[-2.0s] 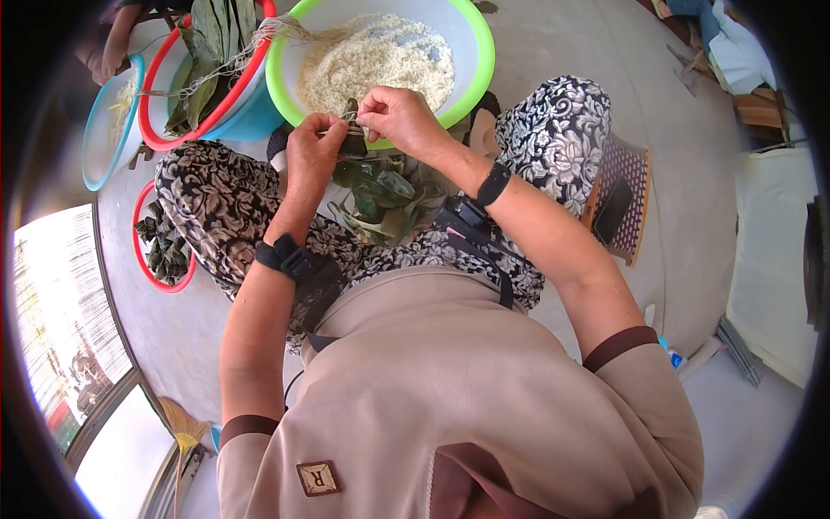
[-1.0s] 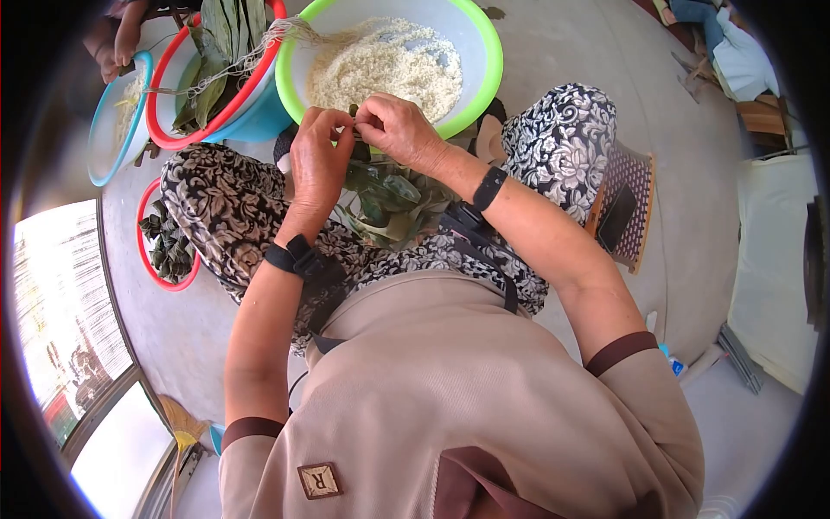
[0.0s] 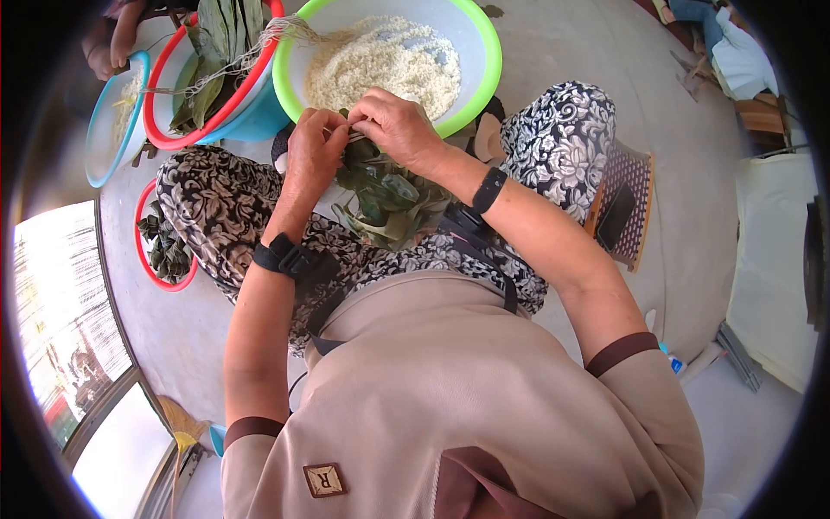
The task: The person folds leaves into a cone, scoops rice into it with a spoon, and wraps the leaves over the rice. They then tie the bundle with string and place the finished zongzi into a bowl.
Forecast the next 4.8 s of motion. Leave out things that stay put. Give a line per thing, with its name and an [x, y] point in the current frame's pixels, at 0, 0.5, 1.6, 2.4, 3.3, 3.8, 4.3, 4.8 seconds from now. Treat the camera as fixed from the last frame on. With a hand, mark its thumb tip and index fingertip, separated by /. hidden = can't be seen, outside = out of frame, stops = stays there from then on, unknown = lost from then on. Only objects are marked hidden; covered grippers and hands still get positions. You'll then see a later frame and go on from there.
right hand: [359, 124]/[360, 119] [358, 119]/[363, 120] [367, 133]/[371, 118] [364, 131]/[364, 129] [371, 131]/[375, 125] stops

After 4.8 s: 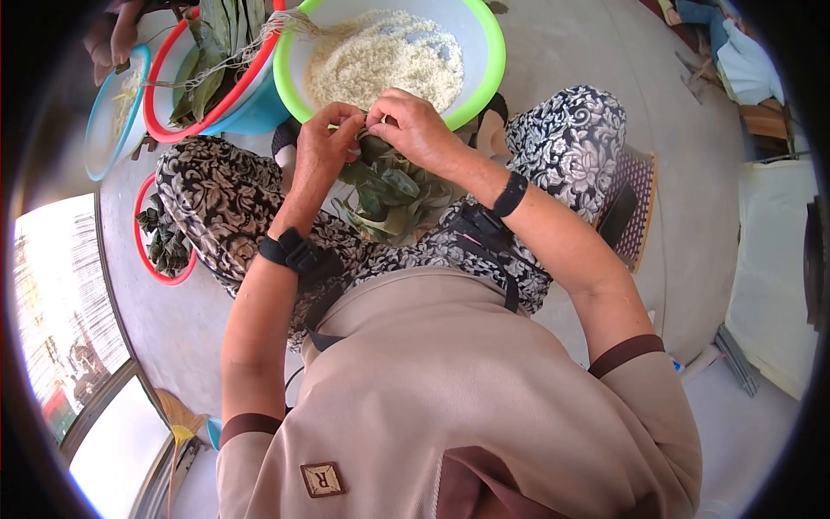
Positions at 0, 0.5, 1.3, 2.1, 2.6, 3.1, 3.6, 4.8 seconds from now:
leaf-wrapped zongzi with string: [371, 140] [382, 110] [377, 57] [270, 30] hidden hidden hidden hidden
left hand: [360, 119]/[358, 122] [366, 119]/[360, 104] [336, 78]/[354, 73] [239, 50]/[266, 27] [121, 225]/[139, 198] [164, 5]/outside outside [348, 7]/[357, 11]
right hand: [373, 130]/[378, 122] [382, 97]/[382, 99] [371, 63]/[367, 27] [296, 27]/outside [406, 19]/[394, 12] [414, 16]/[404, 13] [400, 28]/[394, 25] [376, 37]/[376, 36]

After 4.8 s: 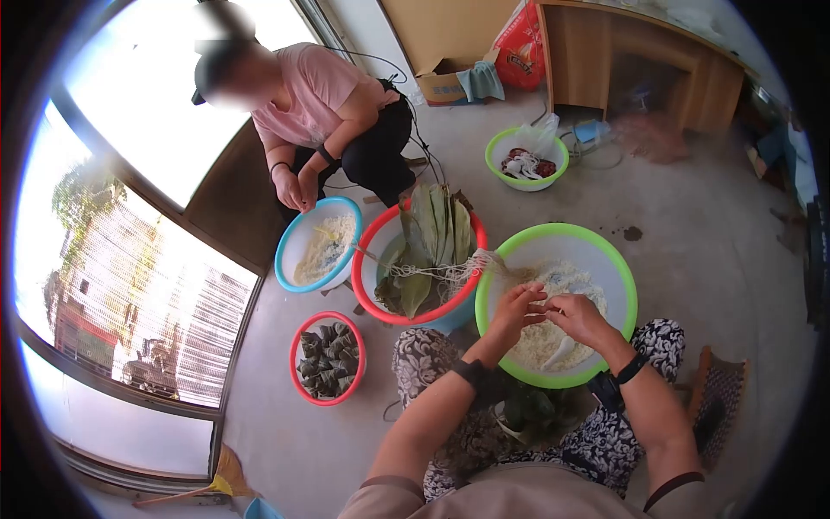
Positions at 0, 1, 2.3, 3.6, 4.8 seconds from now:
long green bamboo leaves: hidden [420, 276] [458, 273] [541, 309] [543, 308]
left hand: [537, 288]/[541, 288] [454, 289]/[440, 287] [445, 259]/[454, 238] [518, 281]/[527, 279] [522, 275]/[532, 281]

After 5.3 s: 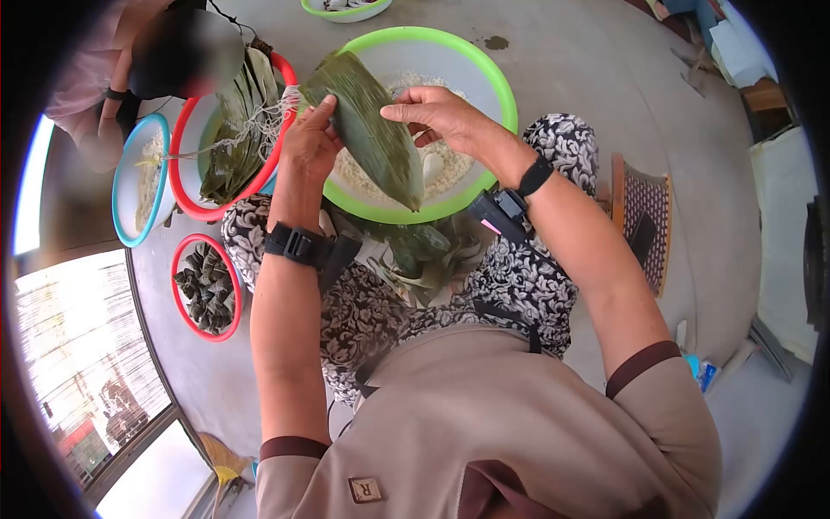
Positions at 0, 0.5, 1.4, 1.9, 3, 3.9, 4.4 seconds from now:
long green bamboo leaves: [367, 127] [365, 129] [353, 115] [361, 113] [366, 111] [369, 115] [371, 122]
left hand: [329, 97]/[335, 95] [322, 86]/[334, 83] [335, 100]/[332, 87] [347, 96]/[343, 86] [356, 105]/[349, 93] stops

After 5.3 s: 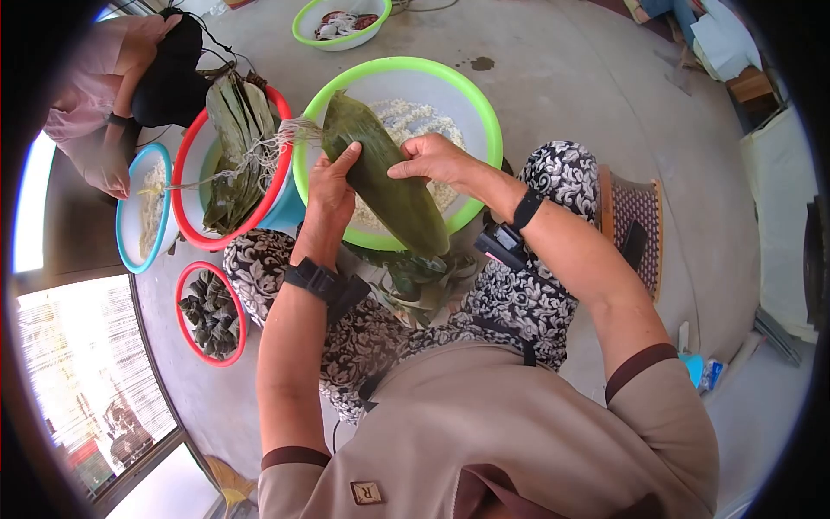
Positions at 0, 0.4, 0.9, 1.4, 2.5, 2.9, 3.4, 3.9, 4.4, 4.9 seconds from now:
long green bamboo leaves: [383, 175] [385, 180] [395, 187] [396, 186] [413, 191] [423, 188] [415, 202] [410, 204] [398, 197] [385, 179]
left hand: [354, 144]/[355, 134] [356, 144]/[354, 134] [351, 140]/[358, 134] [363, 143]/[364, 135] [410, 174]/[413, 169] [415, 167]/[419, 162] [401, 158]/[407, 155] [397, 155]/[399, 158] [389, 148]/[395, 150] [354, 136]/[362, 135]
right hand: [391, 172]/[392, 170] [391, 172]/[394, 173] [392, 174]/[391, 173] [384, 151]/[388, 155] [411, 92]/[404, 89] [410, 90]/[399, 87] [396, 98]/[392, 101] [387, 106]/[397, 113] [386, 101]/[387, 103] [375, 150]/[384, 147]

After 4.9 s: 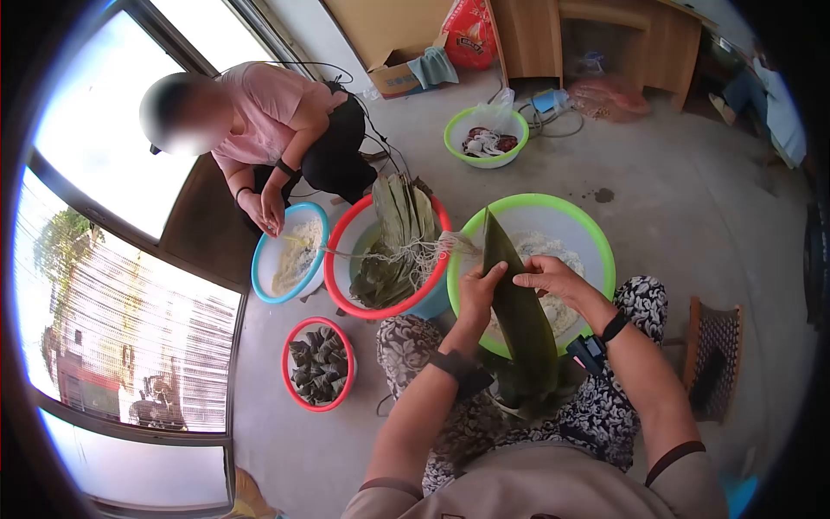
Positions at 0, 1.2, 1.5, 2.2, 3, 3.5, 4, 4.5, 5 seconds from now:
long green bamboo leaves: [519, 301] [519, 304] [523, 304] [522, 303] [528, 294] [508, 285] stops
left hand: [502, 265]/[507, 264] [498, 259]/[500, 261] [501, 258]/[505, 257] [500, 259]/[501, 258] [504, 267]/[511, 265] [475, 256]/[479, 251] [476, 255]/[477, 251] [468, 251]/[475, 246] [470, 254]/[470, 245]
right hand: [516, 279]/[522, 277] [510, 292]/[506, 285] [514, 293]/[514, 286] [512, 291]/[511, 284] [519, 279]/[520, 276] [524, 295]/[524, 292] [522, 296]/[524, 294] [522, 301]/[523, 297] [524, 306]/[524, 299]

